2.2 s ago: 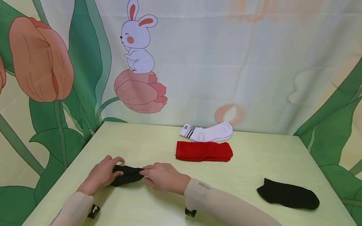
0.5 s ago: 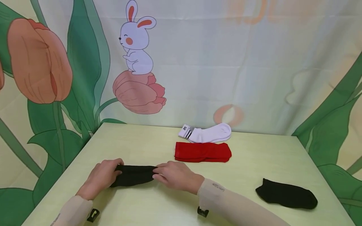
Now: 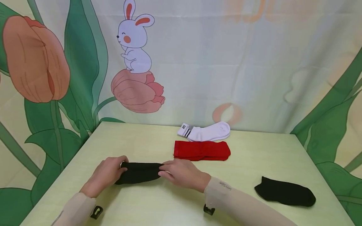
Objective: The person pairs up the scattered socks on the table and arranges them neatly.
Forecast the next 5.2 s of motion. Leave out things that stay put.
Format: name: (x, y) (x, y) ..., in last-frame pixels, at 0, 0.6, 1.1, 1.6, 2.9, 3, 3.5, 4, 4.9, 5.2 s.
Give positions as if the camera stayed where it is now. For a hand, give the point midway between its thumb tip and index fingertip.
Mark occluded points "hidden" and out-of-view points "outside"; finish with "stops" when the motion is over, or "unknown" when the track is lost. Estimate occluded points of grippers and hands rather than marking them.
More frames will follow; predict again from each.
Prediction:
black ankle sock: (139, 173) (149, 172) (158, 171) (166, 172) (182, 174) (184, 174) (191, 175) (196, 176) (202, 177) (202, 177)
left hand: (130, 160) (139, 159) (147, 159) (153, 161) (168, 162) (169, 162) (173, 160) (175, 165) (180, 167) (181, 168)
right hand: (158, 166) (168, 164) (176, 163) (182, 163) (198, 163) (200, 164) (206, 167) (211, 169) (215, 170) (215, 170)

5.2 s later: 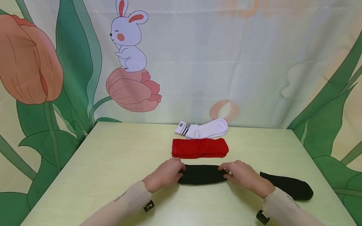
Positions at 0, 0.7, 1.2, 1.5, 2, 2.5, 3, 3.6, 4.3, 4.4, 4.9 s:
right hand: (214, 168) (214, 168) (214, 169) (213, 169) (213, 168) (214, 168) (213, 168) (213, 168) (213, 167) (213, 166) (220, 163)

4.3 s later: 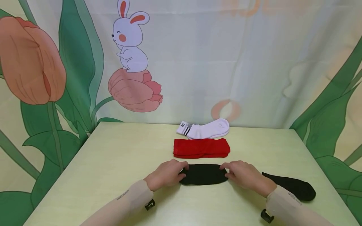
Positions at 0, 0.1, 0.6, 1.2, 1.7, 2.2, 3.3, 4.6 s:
left hand: (182, 167) (182, 166) (189, 164) (201, 165) (210, 165) (223, 165) (246, 169) (260, 174)
right hand: (215, 167) (215, 166) (222, 163) (234, 163) (244, 164) (253, 165) (274, 171) (287, 181)

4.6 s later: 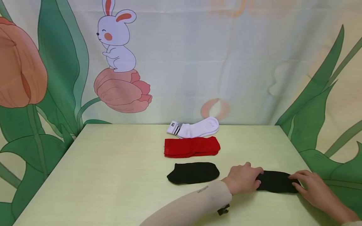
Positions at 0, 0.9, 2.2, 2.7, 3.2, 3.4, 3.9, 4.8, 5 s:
left hand: (249, 170) (246, 175) (246, 176) (246, 176) (245, 176) (245, 177) (242, 175) (240, 173) (240, 172)

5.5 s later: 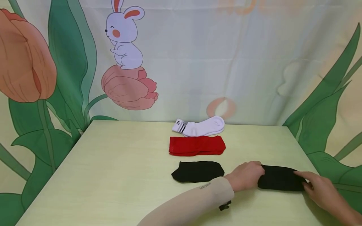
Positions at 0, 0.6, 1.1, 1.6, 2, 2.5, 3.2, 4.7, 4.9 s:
black ankle sock: (279, 178) (275, 176) (269, 173) (263, 170) (258, 169) (251, 166) (238, 164) (211, 164) (208, 165)
left hand: (245, 172) (243, 171) (238, 168) (233, 167) (230, 166) (224, 163) (213, 161) (189, 160) (186, 160)
right hand: (281, 171) (278, 169) (273, 166) (267, 164) (263, 162) (256, 160) (246, 156) (222, 156) (218, 156)

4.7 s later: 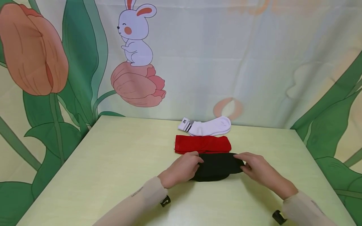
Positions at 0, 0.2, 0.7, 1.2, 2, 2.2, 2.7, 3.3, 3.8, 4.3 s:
black ankle sock: (217, 164) (213, 164) (207, 166) (203, 167) (203, 168) (203, 169) (203, 169) (203, 169) (203, 169) (204, 166)
left hand: (195, 159) (192, 159) (187, 159) (183, 161) (182, 164) (182, 164) (182, 164) (182, 165) (182, 164) (183, 161)
right hand: (228, 156) (224, 156) (218, 158) (214, 158) (213, 160) (213, 160) (212, 162) (213, 163) (213, 163) (214, 160)

